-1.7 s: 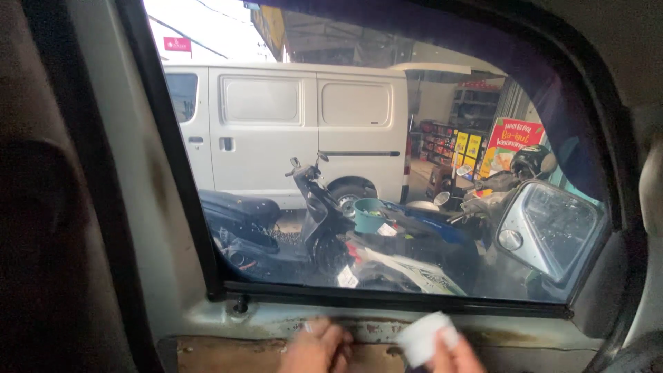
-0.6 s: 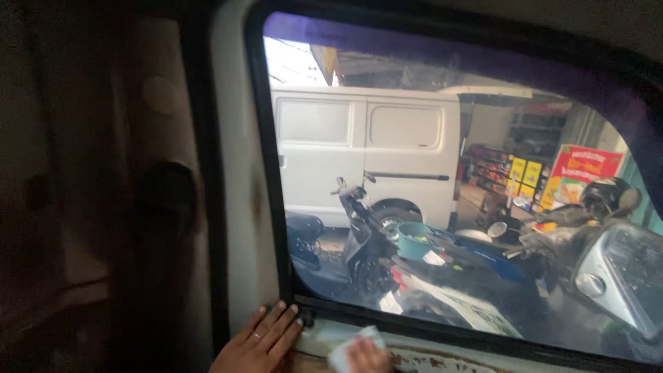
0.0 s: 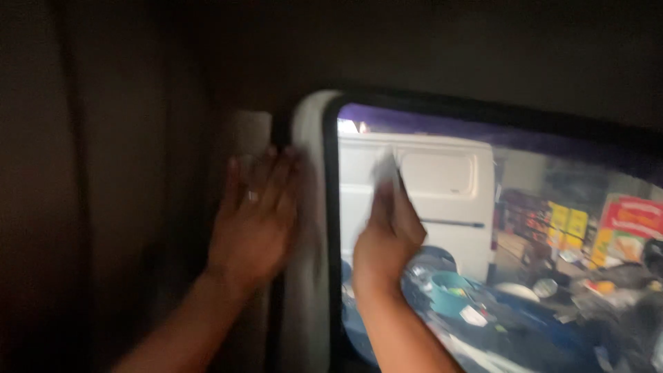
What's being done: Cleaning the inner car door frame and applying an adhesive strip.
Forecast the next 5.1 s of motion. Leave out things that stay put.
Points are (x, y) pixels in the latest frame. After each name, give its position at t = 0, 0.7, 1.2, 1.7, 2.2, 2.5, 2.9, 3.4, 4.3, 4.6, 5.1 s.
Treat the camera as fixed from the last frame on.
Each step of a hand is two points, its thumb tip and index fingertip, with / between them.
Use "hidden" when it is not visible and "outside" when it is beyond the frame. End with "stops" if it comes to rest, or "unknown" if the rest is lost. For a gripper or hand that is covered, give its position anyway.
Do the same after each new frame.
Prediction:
white cleaning wipe: (386, 169) (310, 129) (312, 141) (320, 176) (330, 183) (339, 126) (349, 136) (414, 148) (442, 151) (472, 152) (367, 133)
left hand: (298, 219)/(292, 171) (279, 206)/(280, 149) (273, 212)/(279, 153) (272, 203)/(283, 148) (298, 196)/(301, 140) (307, 184)/(300, 137) (304, 189)/(299, 142) (306, 183)/(305, 135) (304, 189)/(302, 145) (305, 190)/(302, 146) (313, 192)/(312, 147)
right hand: (382, 186)/(385, 172) (305, 178)/(301, 142) (308, 197)/(300, 166) (325, 224)/(307, 197) (333, 229)/(326, 186) (331, 185)/(329, 135) (338, 195)/(334, 151) (400, 202)/(397, 159) (424, 195)/(429, 148) (434, 200)/(452, 152) (350, 184)/(353, 139)

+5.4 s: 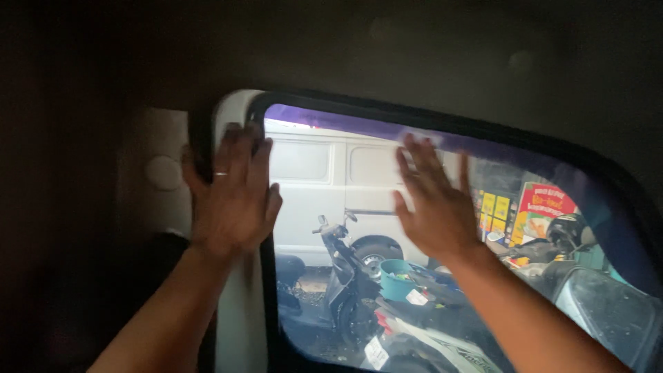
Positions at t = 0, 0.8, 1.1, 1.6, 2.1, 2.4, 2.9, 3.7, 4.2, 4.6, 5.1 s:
white cleaning wipe: (421, 146) (355, 130) (414, 160) (515, 172) (367, 125) (401, 140) (557, 175) (512, 158) (602, 193) (611, 186) (619, 198)
left hand: (269, 188)/(260, 139) (325, 188)/(308, 125) (326, 188)/(309, 125) (322, 192)/(298, 135) (327, 198)/(309, 141) (337, 190)/(310, 137) (379, 194)/(365, 142) (337, 206)/(319, 148) (378, 213)/(370, 162) (358, 220)/(352, 168) (400, 230)/(396, 175)
right hand: (395, 194)/(399, 150) (355, 161)/(337, 130) (406, 204)/(397, 159) (482, 218)/(501, 176) (323, 181)/(338, 131) (376, 193)/(375, 143) (522, 217)/(533, 172) (461, 211)/(477, 163) (473, 216)/(512, 172) (537, 207)/(583, 176) (550, 235)/(572, 191)

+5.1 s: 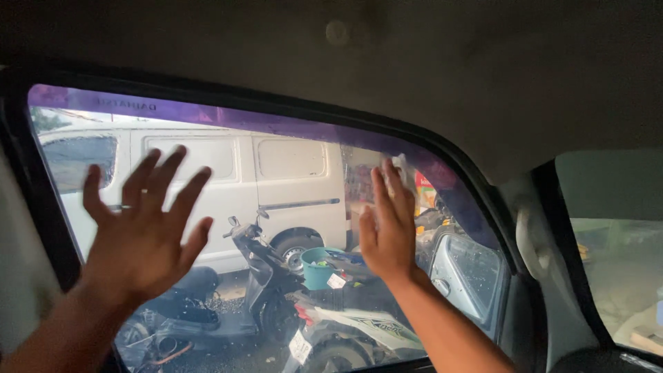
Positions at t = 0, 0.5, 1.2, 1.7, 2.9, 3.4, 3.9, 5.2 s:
white cleaning wipe: (400, 172) (413, 178) (356, 219) (362, 219) (364, 164) (355, 160) (230, 212) (209, 136)
left hand: (207, 227)/(202, 170) (326, 225)/(332, 190) (343, 214)/(341, 208) (345, 203)/(330, 212) (247, 190)/(239, 181) (179, 205)/(179, 173) (152, 203)/(145, 164) (103, 222)/(80, 176)
right hand: (369, 209)/(376, 169) (406, 195)/(421, 167) (368, 212)/(365, 179) (380, 202)/(385, 188) (368, 175)/(373, 156) (359, 180)/(359, 149) (230, 258)/(238, 206) (205, 218)/(195, 169)

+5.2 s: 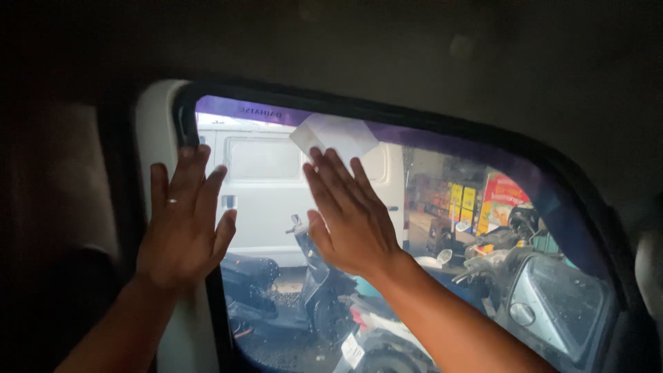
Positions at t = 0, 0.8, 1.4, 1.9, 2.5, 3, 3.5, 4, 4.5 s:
white cleaning wipe: (333, 140) (274, 233) (260, 184) (294, 184) (311, 225) (373, 166) (327, 256) (275, 311) (271, 322)
left hand: (231, 210)/(216, 169) (204, 221)/(190, 171) (205, 218)/(193, 176) (206, 229)/(185, 180) (244, 264)/(216, 221) (240, 285)/(219, 242) (267, 348)/(236, 277) (262, 369)/(239, 296) outside/(239, 298)
right hand: (313, 214)/(310, 168) (273, 275)/(266, 230) (251, 231)/(244, 184) (292, 219)/(290, 172) (322, 254)/(302, 230) (367, 194)/(365, 170) (325, 284)/(318, 265) (279, 344)/(264, 317) (291, 341)/(275, 320)

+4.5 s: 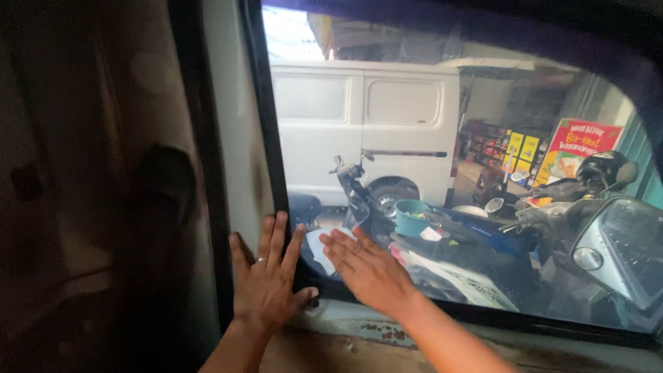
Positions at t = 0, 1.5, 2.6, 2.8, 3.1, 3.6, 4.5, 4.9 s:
white cleaning wipe: (327, 250) (524, 142) (541, 119) (632, 134) outside (527, 122) (551, 138) outside
left hand: (312, 296)/(298, 226) (387, 139)/(371, 88) (358, 144)/(345, 96) (373, 140)/(356, 98) (486, 138)/(472, 91) (488, 138)/(479, 86) (486, 162)/(479, 110) (495, 181)/(498, 128)
right hand: (345, 269)/(331, 249) (488, 180)/(510, 147) (500, 157)/(535, 106) (581, 161)/(627, 124) (608, 183)/(641, 168) (502, 159)/(539, 112) (524, 175)/(559, 129) (625, 228)/(651, 214)

